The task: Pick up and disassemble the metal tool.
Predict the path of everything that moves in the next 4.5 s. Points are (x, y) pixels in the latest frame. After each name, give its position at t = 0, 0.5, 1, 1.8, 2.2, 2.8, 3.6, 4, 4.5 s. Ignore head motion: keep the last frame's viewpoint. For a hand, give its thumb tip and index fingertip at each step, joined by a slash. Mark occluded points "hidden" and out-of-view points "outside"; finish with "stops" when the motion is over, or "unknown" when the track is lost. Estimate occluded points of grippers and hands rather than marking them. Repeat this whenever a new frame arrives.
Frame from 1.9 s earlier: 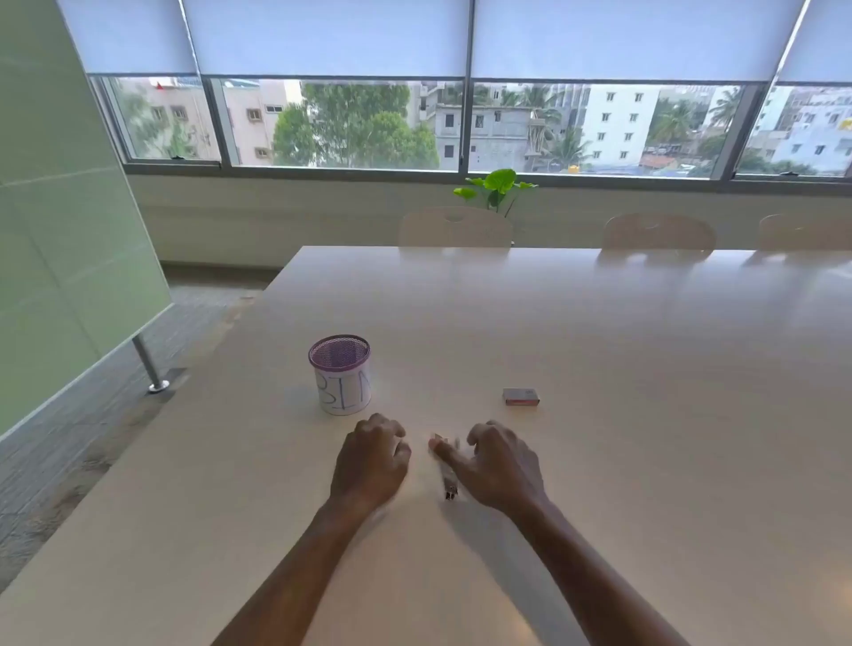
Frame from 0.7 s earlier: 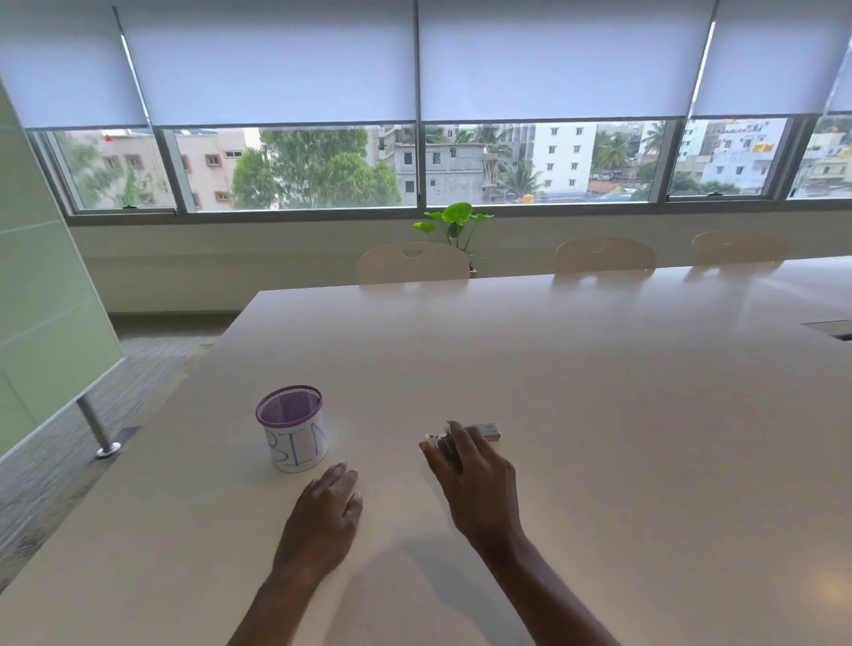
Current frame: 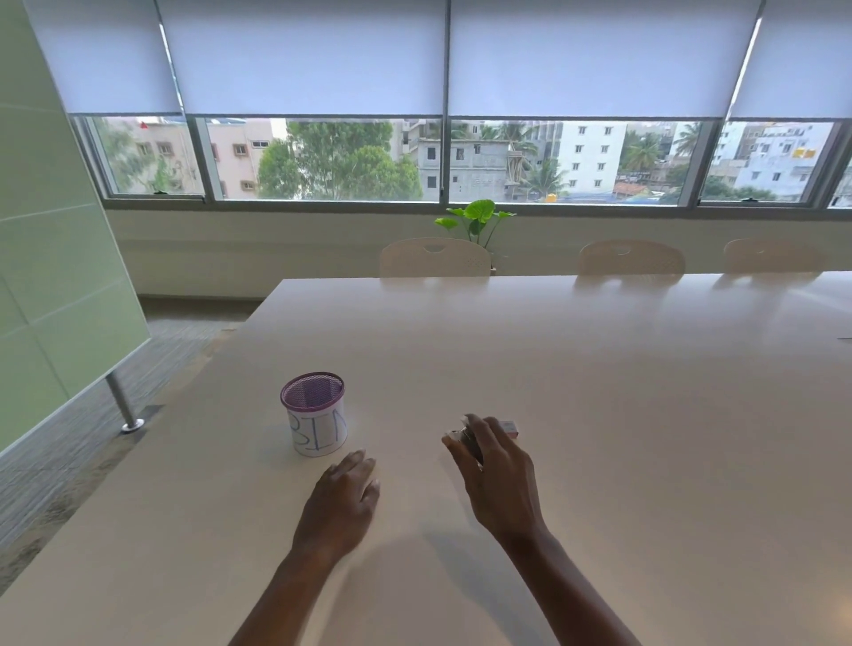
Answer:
metal stapler: (469, 441) (468, 444) (434, 465) (427, 468) (423, 465) (423, 458) (424, 459) (448, 468) (437, 492)
left hand: (373, 477)/(375, 456) (373, 477)/(375, 455) (398, 461)/(407, 466) (411, 471)/(416, 461) (412, 465)/(417, 456) (411, 458)/(420, 454) (414, 458)/(422, 463) (409, 459)/(412, 458) (427, 467)/(447, 483)
right hand: (448, 437)/(459, 418) (442, 445)/(458, 427) (415, 473)/(418, 457) (406, 469)/(415, 474) (414, 463)/(420, 474) (425, 455)/(425, 471) (407, 457)/(421, 473) (459, 416)/(449, 437) (471, 421)/(442, 425)

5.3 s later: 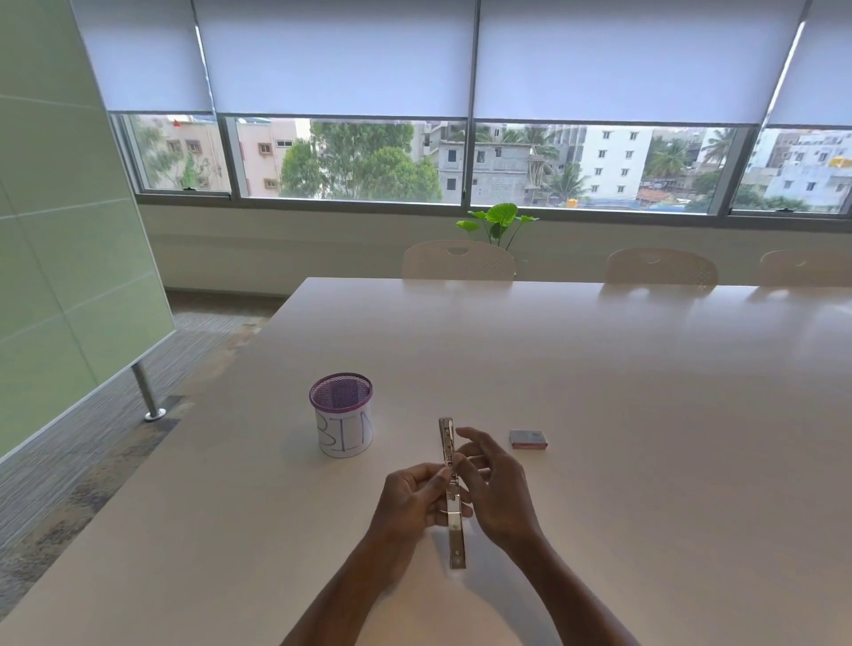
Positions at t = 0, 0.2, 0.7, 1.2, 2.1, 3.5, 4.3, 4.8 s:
metal stapler: (453, 494) (456, 497) (452, 500) (439, 500) (438, 502) (441, 507) (443, 506) (478, 477)
left hand: (450, 471)/(464, 473) (457, 473)/(468, 475) (452, 478)/(467, 477) (441, 471)/(457, 488) (443, 476)/(455, 487) (446, 477)/(461, 488) (447, 476)/(459, 489) (470, 478)/(472, 474)
right hand: (458, 457)/(453, 432) (458, 458)/(451, 432) (463, 455)/(457, 435) (453, 465)/(449, 460) (474, 442)/(464, 451) (466, 458)/(479, 436) (497, 440)/(479, 451) (515, 457)/(445, 466)

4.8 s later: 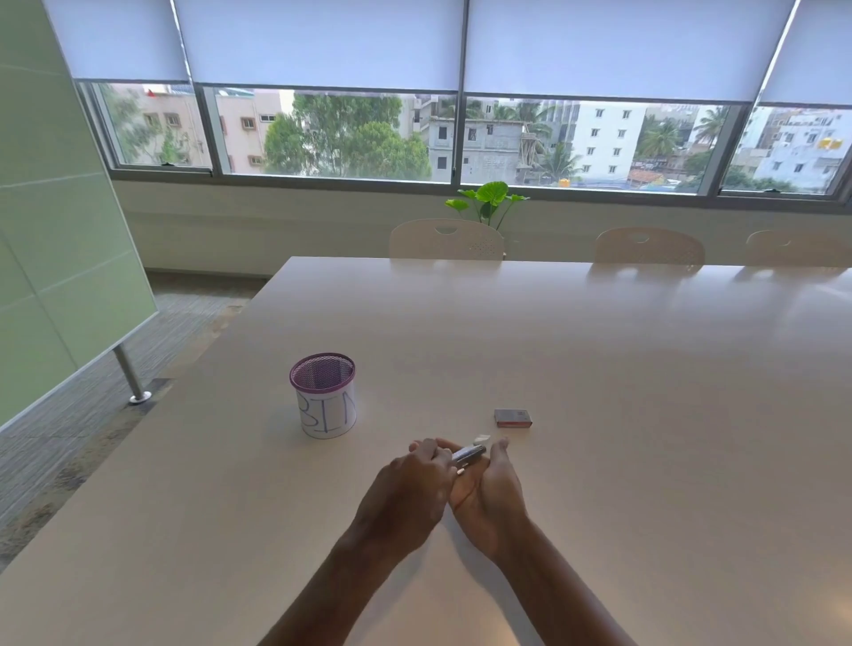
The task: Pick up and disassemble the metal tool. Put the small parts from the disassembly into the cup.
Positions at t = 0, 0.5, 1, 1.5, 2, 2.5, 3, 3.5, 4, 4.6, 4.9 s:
metal stapler: (461, 456) (394, 455) (404, 443) (428, 467) (435, 474) (432, 480) (440, 480) stops
left hand: (453, 457)/(456, 453) (393, 431)/(407, 436) (395, 432)/(398, 432) (409, 466)/(407, 459) (402, 482)/(396, 476) (403, 491)/(395, 480) (357, 468)/(366, 447) (357, 466)/(364, 445) stops
right hand: (499, 435)/(429, 445) (463, 438)/(443, 459) (421, 472)/(429, 477) (472, 477)/(468, 472) (480, 485)/(474, 473) (474, 486)/(476, 466) (395, 591)/(375, 562) (384, 539)/(382, 542) (334, 362)/(334, 361) (437, 342)/(431, 344) (531, 406)/(533, 390)

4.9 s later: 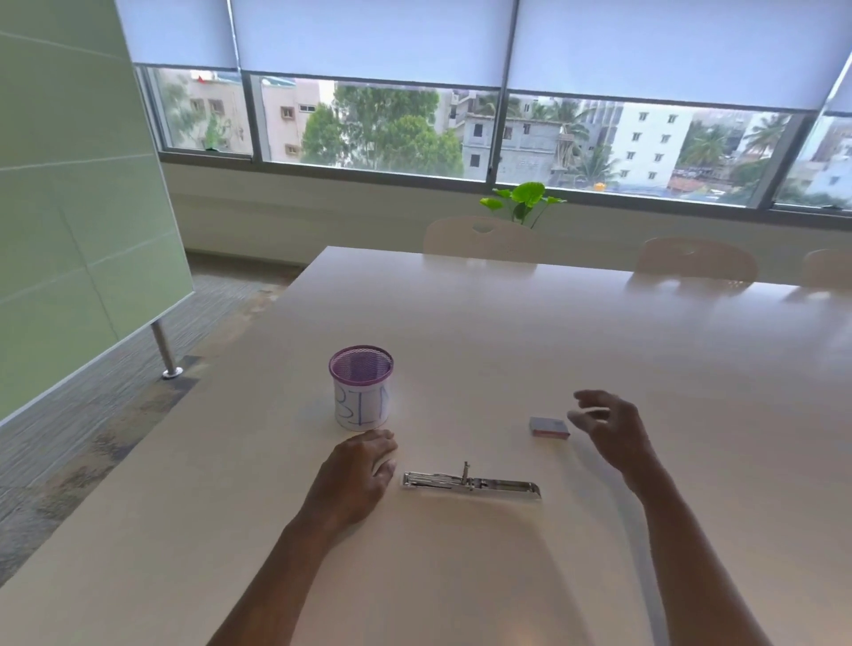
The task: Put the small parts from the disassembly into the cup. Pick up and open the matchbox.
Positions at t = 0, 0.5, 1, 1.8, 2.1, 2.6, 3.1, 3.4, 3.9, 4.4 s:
small grey and red box (matchbox): (549, 428) (551, 422) (527, 379) (493, 363) (493, 367) (497, 372) (494, 386) (490, 381) (490, 378) (483, 381)
left hand: (392, 457)/(397, 437) (392, 452)/(401, 435) (498, 370)/(490, 363) (478, 357)/(475, 361) (476, 361)/(470, 364) (482, 363)/(476, 367) (496, 372)/(485, 376) (484, 366)/(477, 372) (484, 365)/(479, 368) (466, 373)/(462, 377)
right hand: (570, 417)/(573, 400) (560, 435)/(561, 419) (534, 402)/(541, 379) (518, 370)/(513, 359) (518, 371)/(514, 365) (519, 378)/(509, 377) (503, 396)/(482, 391) (504, 399)/(488, 392) (506, 401)/(497, 394) (519, 387)/(517, 380)

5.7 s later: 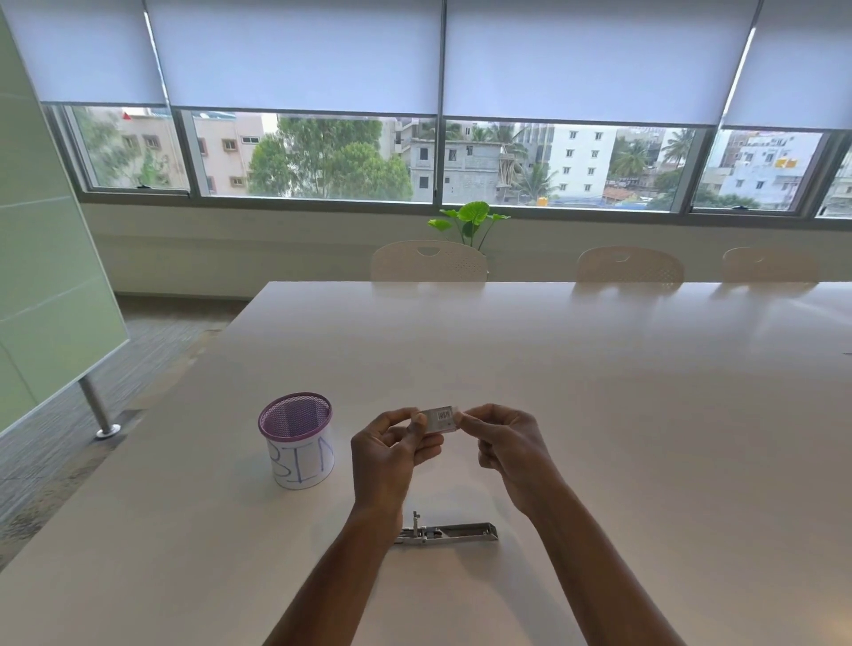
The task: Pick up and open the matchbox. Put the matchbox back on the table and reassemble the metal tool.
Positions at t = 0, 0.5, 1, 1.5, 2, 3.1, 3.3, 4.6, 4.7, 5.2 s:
metal stapler: (430, 534) (430, 534) (430, 534) (430, 534) (430, 534) (418, 538) (417, 537) (418, 537) (418, 537) (408, 526)
small grey and red box (matchbox): (438, 420) (440, 428) (512, 439) (514, 451) (515, 452) hidden hidden hidden hidden hidden
left hand: (422, 418)/(418, 409) (426, 421)/(414, 407) (371, 446)/(372, 437) (348, 513)/(350, 499) (347, 502)/(351, 509) (368, 545)/(373, 527) (370, 548)/(372, 528) (368, 547)/(374, 532) (367, 545)/(373, 530) (362, 526)/(367, 514)
right hand: (454, 416)/(457, 428) (450, 438)/(450, 409) (526, 451)/(522, 432) (530, 464)/(528, 445) (532, 465)/(529, 447) (437, 464)/(429, 464) (435, 467)/(431, 464) (436, 461)/(423, 457) (436, 462)/(424, 459) (430, 454)/(417, 458)

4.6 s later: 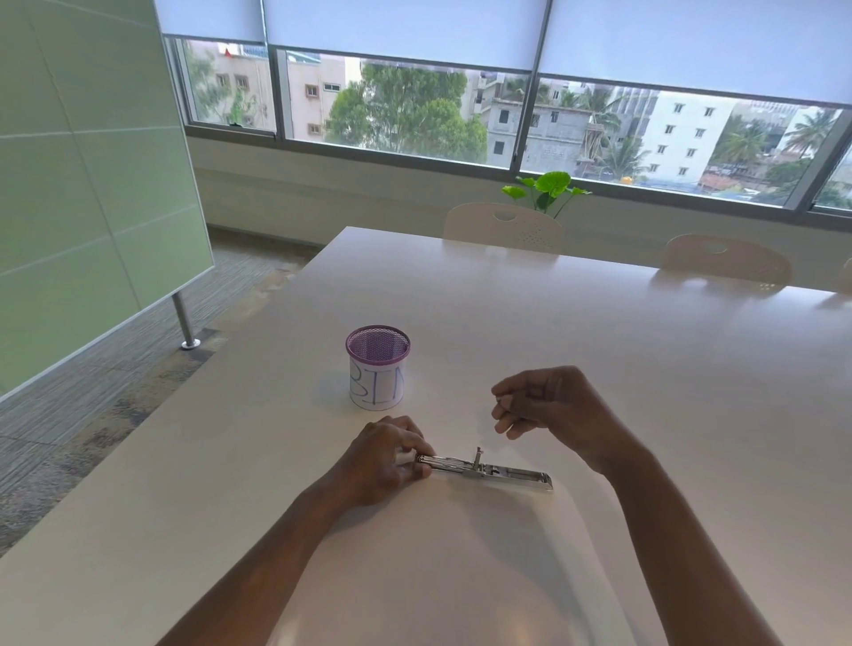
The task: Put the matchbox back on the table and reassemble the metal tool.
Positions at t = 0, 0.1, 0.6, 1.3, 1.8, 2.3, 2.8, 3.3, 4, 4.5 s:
metal stapler: (481, 469) (480, 469) (474, 457) (453, 405) (451, 407) (458, 413) (464, 417) (464, 431) (485, 432) (482, 430)
left hand: (431, 470)/(437, 457) (430, 468)/(437, 457) (428, 450)/(435, 440) (425, 399)/(427, 389) (429, 402)/(430, 390) (429, 408)/(435, 398) (433, 410)/(436, 400) (456, 438)/(454, 406) (440, 426)/(437, 407) (439, 422)/(436, 404)
right hand: (508, 405)/(496, 399) (508, 406)/(496, 401) (502, 398)/(493, 397) (459, 405)/(446, 401) (459, 404)/(446, 398) (459, 410)/(455, 403) (445, 417)/(453, 412) (432, 439)/(438, 414) (481, 410)/(488, 415) (489, 432)/(502, 442)

